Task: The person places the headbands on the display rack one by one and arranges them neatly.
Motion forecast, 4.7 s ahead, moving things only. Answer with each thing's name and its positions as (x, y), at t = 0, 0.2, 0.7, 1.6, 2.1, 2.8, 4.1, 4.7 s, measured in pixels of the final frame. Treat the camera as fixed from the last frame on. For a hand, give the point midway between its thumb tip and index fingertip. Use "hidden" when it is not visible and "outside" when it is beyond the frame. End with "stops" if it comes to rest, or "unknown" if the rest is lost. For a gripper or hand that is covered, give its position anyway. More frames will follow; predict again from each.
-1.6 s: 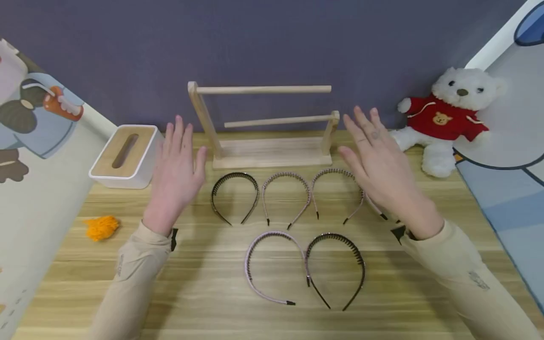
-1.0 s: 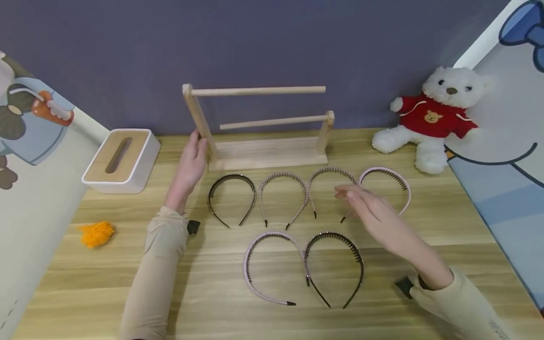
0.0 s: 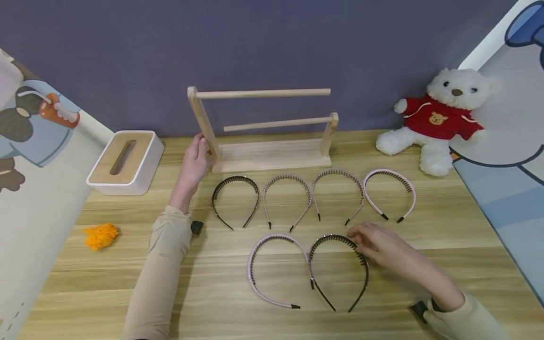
black headband with purple glitter: (338, 268) (338, 268) (339, 269) (340, 253) (341, 223) (343, 182) (344, 125) (338, 101)
right hand: (354, 245) (353, 249) (355, 250) (362, 238) (369, 213) (371, 180) (364, 125) (353, 102)

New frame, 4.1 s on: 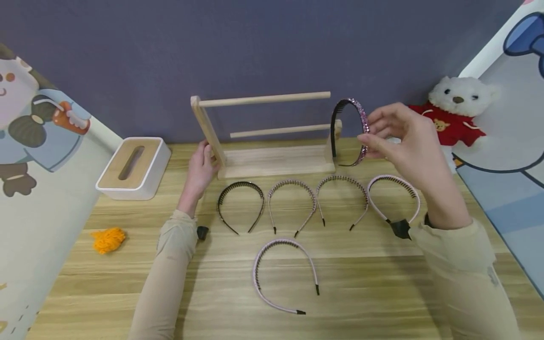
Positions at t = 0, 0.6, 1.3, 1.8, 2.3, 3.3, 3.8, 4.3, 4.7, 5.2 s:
black headband with purple glitter: (349, 131) (343, 108) (311, 102) (284, 106) (262, 108) (223, 107) (216, 118) stops
right hand: (368, 131) (357, 109) (322, 103) (292, 106) (267, 108) (220, 106) (211, 116) (209, 114) (216, 114) (248, 158)

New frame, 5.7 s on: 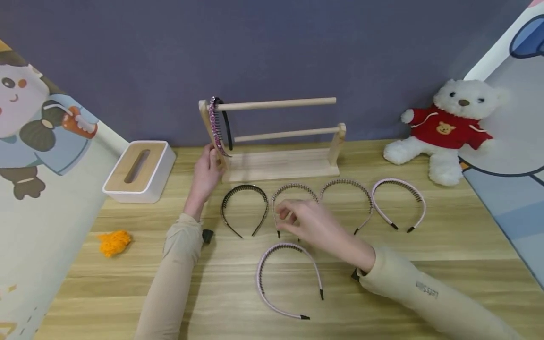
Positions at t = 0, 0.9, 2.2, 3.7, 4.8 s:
lilac headband: (289, 280) (288, 280) (281, 265) (303, 182) (339, 136)
right hand: (279, 223) (289, 247) (290, 236) (327, 171) (359, 137)

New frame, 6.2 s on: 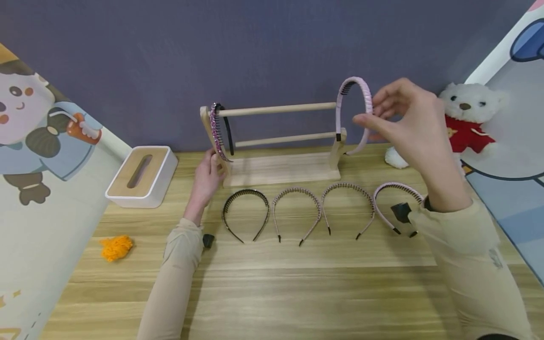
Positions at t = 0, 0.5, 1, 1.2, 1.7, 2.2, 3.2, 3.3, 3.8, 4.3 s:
lilac headband: (354, 114) (343, 113) (334, 113) (328, 113) (312, 111) (291, 112) (256, 116) (252, 118) (244, 125) (242, 129)
right hand: (370, 113) (356, 110) (346, 110) (339, 109) (321, 108) (299, 111) (257, 116) (253, 118) (241, 124) (236, 126)

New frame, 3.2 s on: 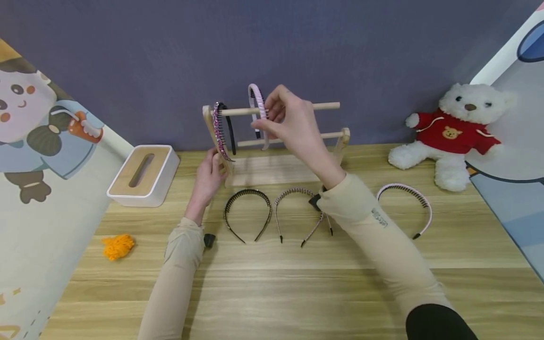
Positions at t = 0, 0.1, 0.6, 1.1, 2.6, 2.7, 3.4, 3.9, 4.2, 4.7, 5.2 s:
lilac headband: (258, 115) (255, 118) (246, 125) (244, 128) (246, 134) stops
right hand: (260, 116) (256, 118) (244, 123) (239, 125) (300, 137) (306, 139) (369, 154) (400, 169) (416, 181) (425, 195) (424, 198)

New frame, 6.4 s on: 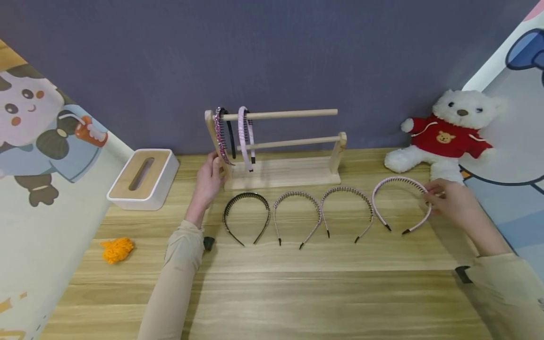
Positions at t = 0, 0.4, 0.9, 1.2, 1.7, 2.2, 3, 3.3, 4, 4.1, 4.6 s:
light pink headband: (402, 204) (405, 195) (404, 186) (404, 182) (402, 177) (397, 170) (387, 155) (385, 149) (374, 134) (370, 132) (357, 123)
right hand: (430, 195) (434, 186) (435, 179) (436, 175) (434, 174) (426, 168) (409, 160) (409, 154) (395, 141) (392, 139) (376, 130)

